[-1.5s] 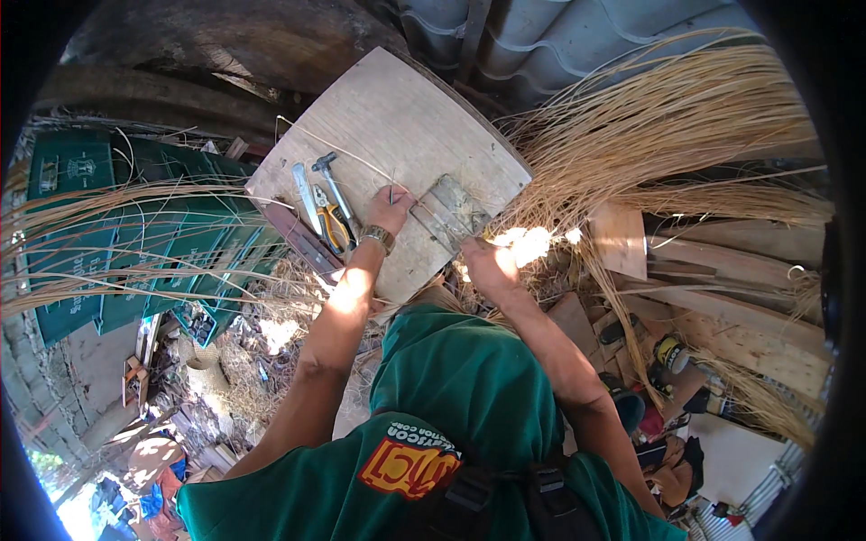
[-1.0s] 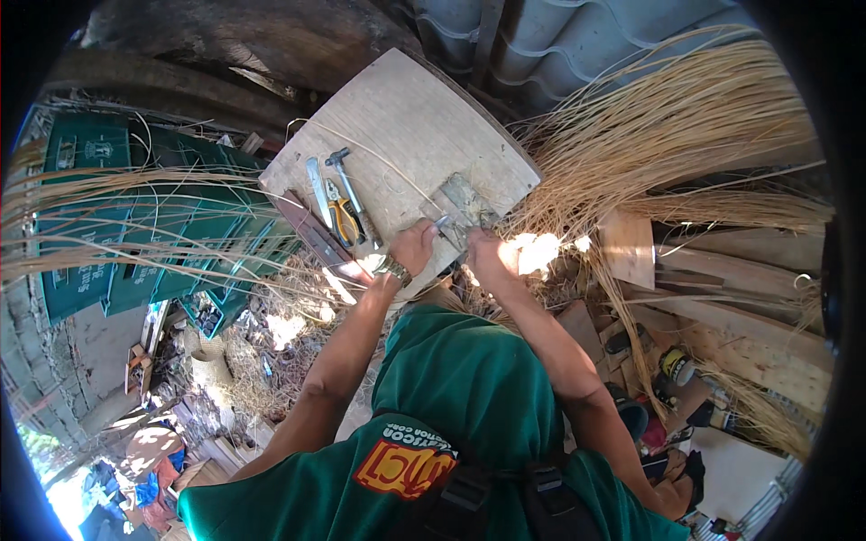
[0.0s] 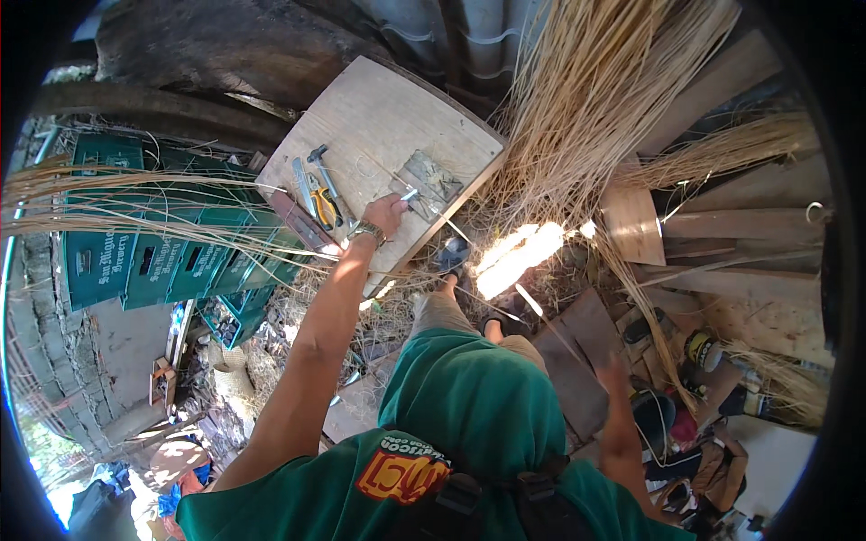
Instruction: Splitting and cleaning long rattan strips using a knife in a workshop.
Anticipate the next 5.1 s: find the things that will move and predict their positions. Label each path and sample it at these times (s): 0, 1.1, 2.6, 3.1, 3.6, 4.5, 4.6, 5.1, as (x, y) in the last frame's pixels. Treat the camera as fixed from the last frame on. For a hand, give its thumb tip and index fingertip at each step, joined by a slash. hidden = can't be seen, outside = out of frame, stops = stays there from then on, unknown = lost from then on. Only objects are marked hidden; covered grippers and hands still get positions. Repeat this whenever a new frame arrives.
long thin rattan strip: (474, 246) (439, 223) (623, 150) hidden hidden hidden hidden hidden
left hand: (404, 202)/(400, 206) (402, 206)/(397, 210) (271, 36)/(272, 50) (432, 131)/(432, 145) (442, 240)/(434, 242) (437, 287)/(434, 289) (440, 337)/(440, 337) (444, 385)/(444, 389)
right hand: (595, 365)/(613, 352) (474, 240)/(473, 238) (755, 311)/(751, 305) unknown

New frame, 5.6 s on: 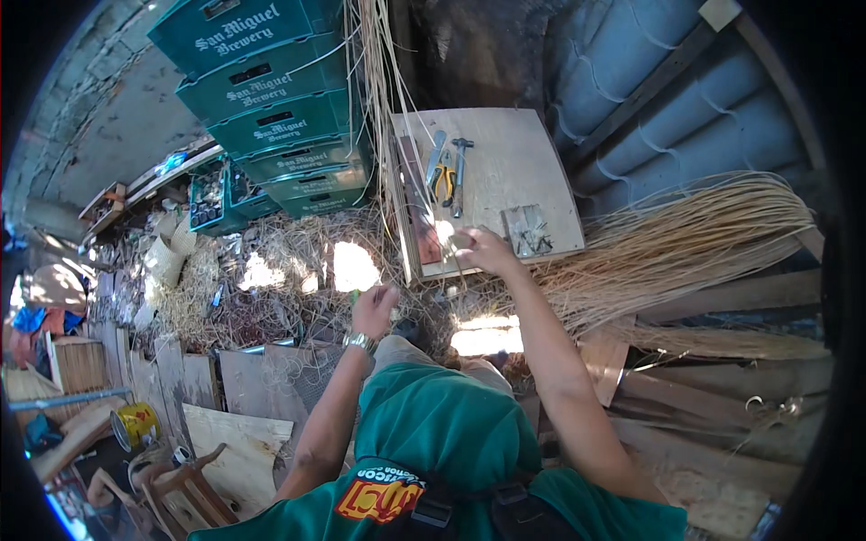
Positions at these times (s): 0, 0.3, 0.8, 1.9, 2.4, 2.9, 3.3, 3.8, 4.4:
small knife: hidden hidden hidden hidden hidden hidden (493, 145) (509, 70) (508, 143)
long thin rattan strip: (413, 142) (412, 149) (437, 202) (568, 331) (548, 345) (659, 236) (500, 143) (512, 243) (541, 205)
left hand: (395, 290)/(393, 291) (434, 241)/(428, 237) (458, 246)/(455, 249) (545, 383)/(541, 378) (572, 288)/(571, 290) (618, 35)/(618, 25) (499, 165)/(493, 175) (529, 76)/(534, 88) (494, 20)/(459, 9)
right hand: (464, 251)/(465, 233) (451, 254)/(452, 239) (491, 342)/(489, 348) (558, 379)/(552, 381) (536, 490)/(535, 495) (601, 392)/(598, 387) (561, 247)/(552, 251) (529, 410)/(526, 413) (550, 293)/(544, 297)

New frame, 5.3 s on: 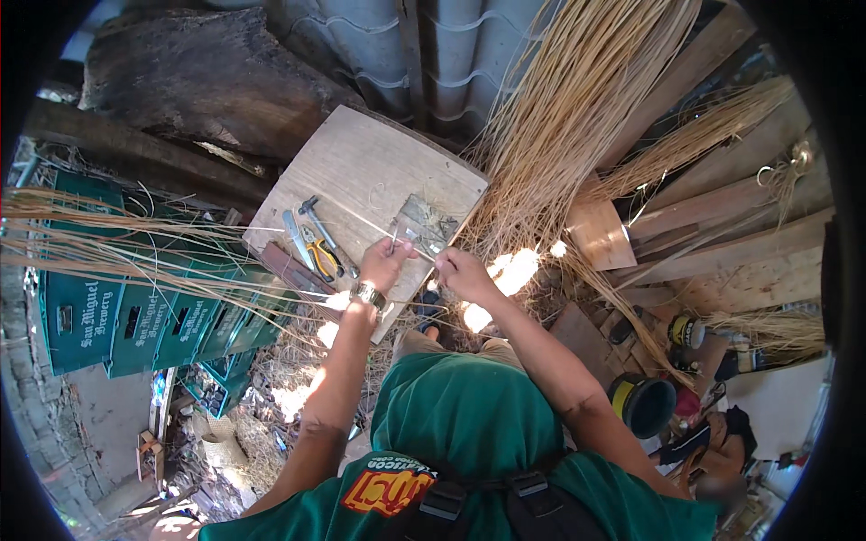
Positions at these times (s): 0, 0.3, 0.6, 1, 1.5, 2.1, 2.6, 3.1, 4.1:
small knife: (394, 238) (369, 215) (373, 220) (379, 227) (408, 242) (405, 236) (406, 235) (400, 238) (399, 241)
long thin rattan strip: (372, 226) (392, 224) (401, 224) (399, 226) (393, 226) (450, 263) (445, 259) (433, 260) (431, 256)
left hand: (410, 242)/(409, 243) (383, 215)/(384, 217) (387, 216)/(388, 218) (387, 224)/(381, 234) (408, 245)/(403, 249) (405, 240)/(397, 244) (408, 238)/(401, 241) (396, 245)/(389, 248) (393, 248)/(386, 252)
right hand: (441, 266)/(441, 268) (444, 251)/(443, 250) (442, 254)/(438, 253) (446, 262)/(443, 254) (440, 251)/(442, 253) (591, 372)/(593, 365) (493, 298)/(490, 294) (510, 320)/(514, 301) (456, 288)/(455, 277)

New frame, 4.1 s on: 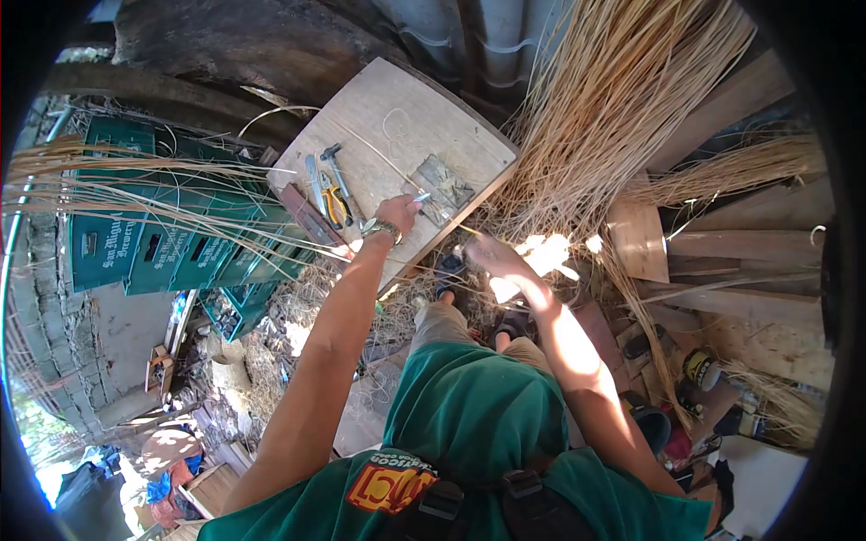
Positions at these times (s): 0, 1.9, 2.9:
long thin rattan strip: (451, 220) (474, 242) (540, 308)
left hand: (412, 205)/(406, 208) (422, 203)/(415, 204) (425, 201)/(422, 192)
right hand: (468, 259)/(473, 246) (546, 324)/(549, 322) (590, 392)/(586, 393)

